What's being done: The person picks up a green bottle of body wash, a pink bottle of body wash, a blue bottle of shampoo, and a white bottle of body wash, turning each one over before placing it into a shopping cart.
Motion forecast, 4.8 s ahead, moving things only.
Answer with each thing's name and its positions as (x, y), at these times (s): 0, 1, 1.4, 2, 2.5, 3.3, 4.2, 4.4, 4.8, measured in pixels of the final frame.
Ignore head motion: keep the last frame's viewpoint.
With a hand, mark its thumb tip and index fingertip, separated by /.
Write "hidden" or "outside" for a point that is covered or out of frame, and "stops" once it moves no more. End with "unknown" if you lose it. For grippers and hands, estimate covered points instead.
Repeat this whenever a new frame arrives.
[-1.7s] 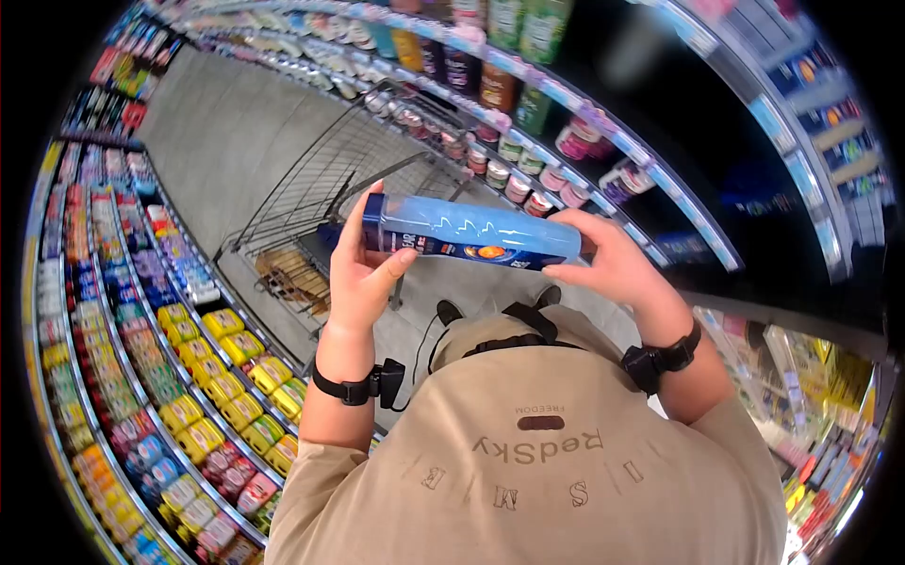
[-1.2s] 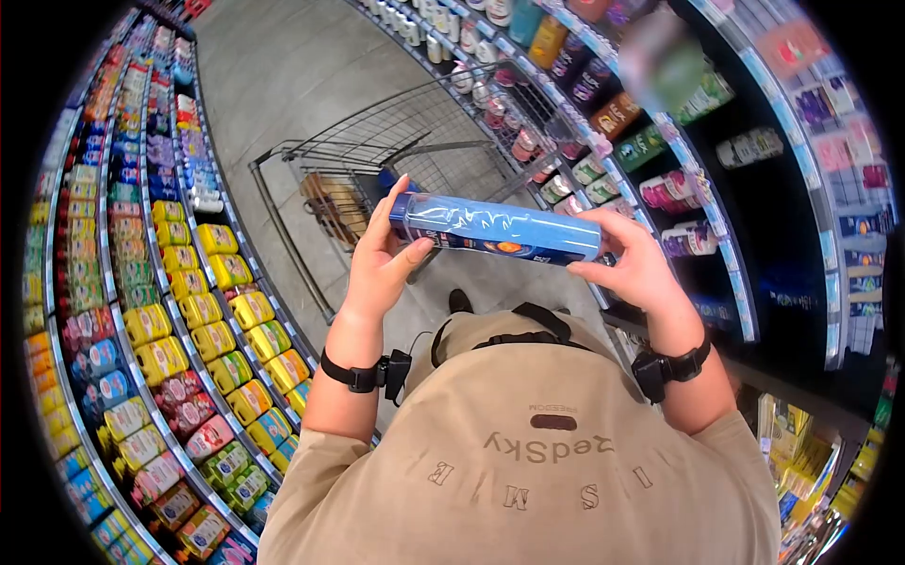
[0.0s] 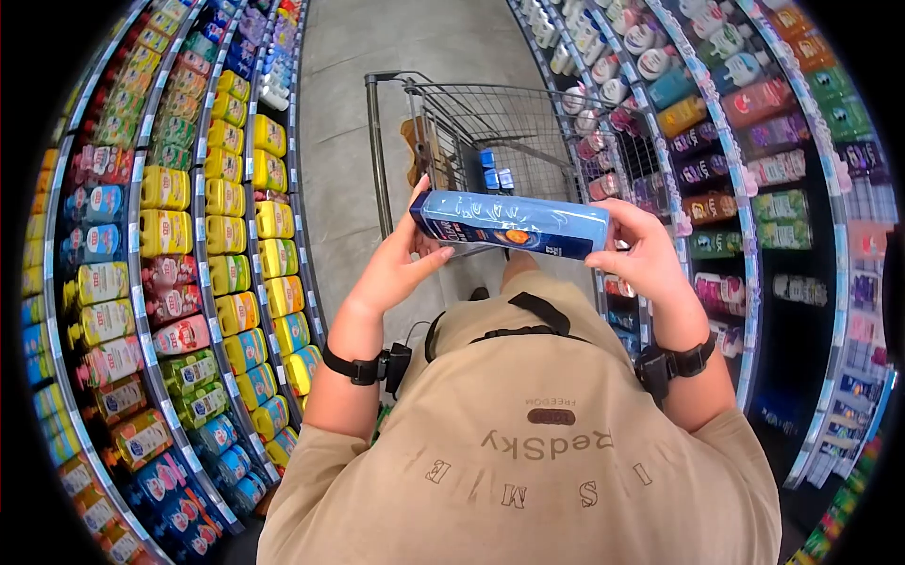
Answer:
blue Clear bottle: (512, 223) (525, 169) (528, 164) (518, 151) (501, 158) (499, 169) stops
pink and white Lux bottle: (506, 179) (506, 179) (506, 179) (506, 179) (506, 179) (506, 179) (527, 195) stops
left hand: (450, 251)/(426, 180) (484, 176)/(476, 141) (487, 158)/(491, 153) (513, 119)/(502, 126) (514, 146)/(495, 142) (507, 161)/(496, 153) (523, 205)/(509, 207) (522, 211)/(507, 213) (527, 200)/(512, 208)
right hand: (584, 262)/(585, 212) (577, 164)/(577, 139) (578, 135)/(574, 134) (555, 146)/(546, 152) (512, 156)/(511, 159) (513, 174)/(514, 169) (526, 202)/(520, 206) (525, 202)/(519, 206) (530, 195)/(523, 199)

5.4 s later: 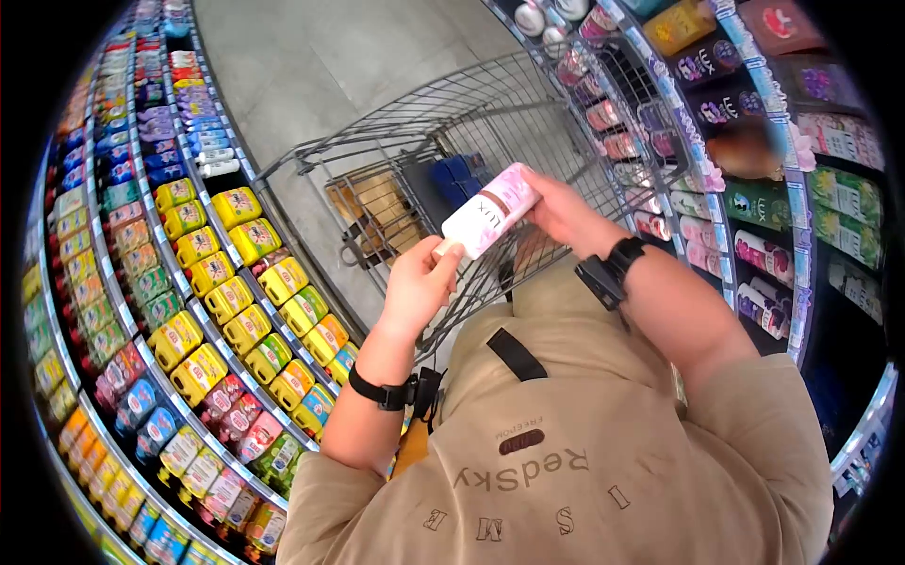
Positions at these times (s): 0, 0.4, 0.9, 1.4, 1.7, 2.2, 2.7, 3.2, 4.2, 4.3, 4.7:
pink and white Lux bottle: (488, 213) (496, 366) (647, 503) (742, 471) (755, 480) (762, 470) (790, 437) (822, 398) (825, 387) (826, 386) (829, 370)
left hand: (457, 244)/(460, 257) (398, 353)/(412, 351) (636, 506)/(660, 466) (717, 479)/(738, 449) (737, 486)/(760, 459) (749, 474)/(765, 456) (777, 441)/(792, 423) (818, 388)/(817, 376) (830, 366)/(828, 358) (830, 364)/(829, 355) (828, 353)/(831, 342)
right hand: (526, 164)/(510, 170) (558, 331)/(539, 304) (626, 487)/(627, 451) (711, 478)/(727, 444) (732, 480)/(751, 452) (742, 466)/(758, 439) (769, 439)/(780, 408) (799, 413)/(804, 385) (815, 383)/(821, 362) (818, 379)/(826, 360) (823, 364)/(833, 348)

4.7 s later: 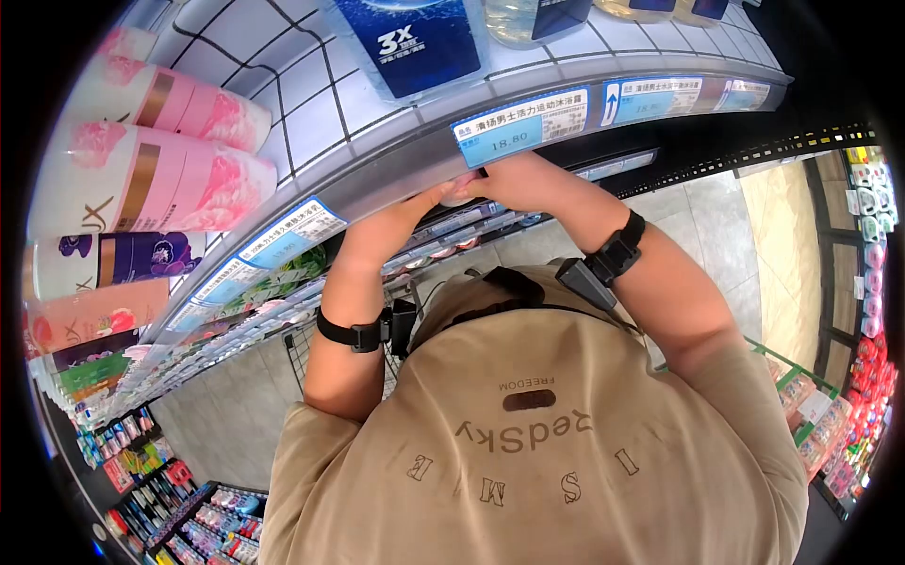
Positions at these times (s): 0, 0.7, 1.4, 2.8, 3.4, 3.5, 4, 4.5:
pink and white Lux bottle: (460, 188) (442, 182) stops
left hand: (447, 183)/(435, 167) (448, 211)/(421, 178) (456, 371)/(447, 357) (424, 539)/(418, 534) (420, 535)/(412, 529) (420, 538)/(412, 532) (408, 500)/(404, 494) (436, 435)/(434, 434)
right hand: (462, 195)/(446, 153) (483, 197)/(468, 164) (617, 239)/(602, 232) (431, 498)/(424, 489) (412, 493)/(407, 487) (399, 493)/(395, 487) (394, 453)/(398, 449) (431, 429)/(431, 419)

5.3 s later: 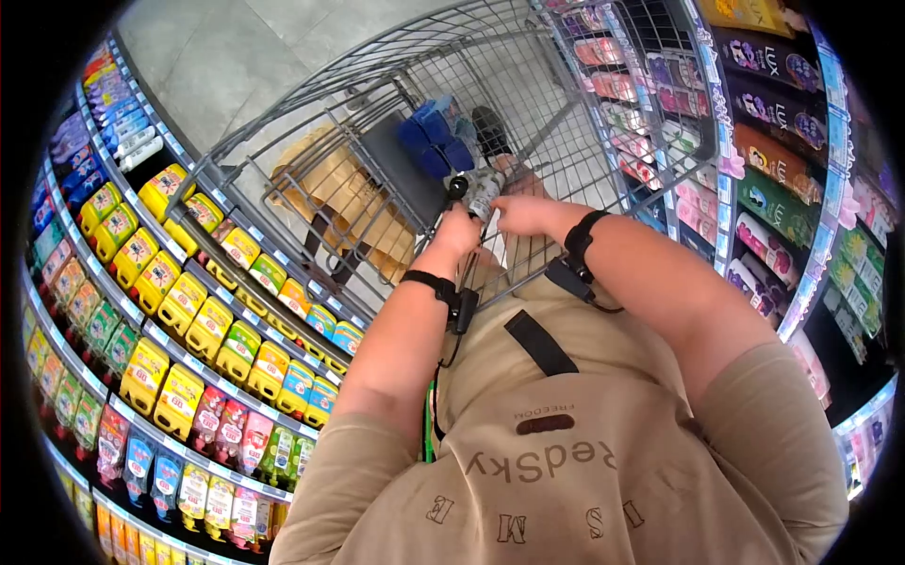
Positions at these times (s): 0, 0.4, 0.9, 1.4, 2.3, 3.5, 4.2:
white and green Lux bottle with black pump: (481, 205) (470, 243) (427, 404) (548, 520) (728, 438) (817, 388) (831, 354)
left hand: (471, 213)/(460, 203) (461, 261)/(454, 223) (392, 415)/(377, 384) (524, 529)/(526, 492) (703, 451)/(723, 421) (799, 386)/(824, 373) (821, 356)/(839, 338)
right hand: (497, 224)/(489, 201) (493, 236)/(467, 209) (456, 411)/(422, 362) (559, 544)/(547, 488) (731, 450)/(735, 420) (802, 407)/(825, 388) (814, 372)/(832, 355)

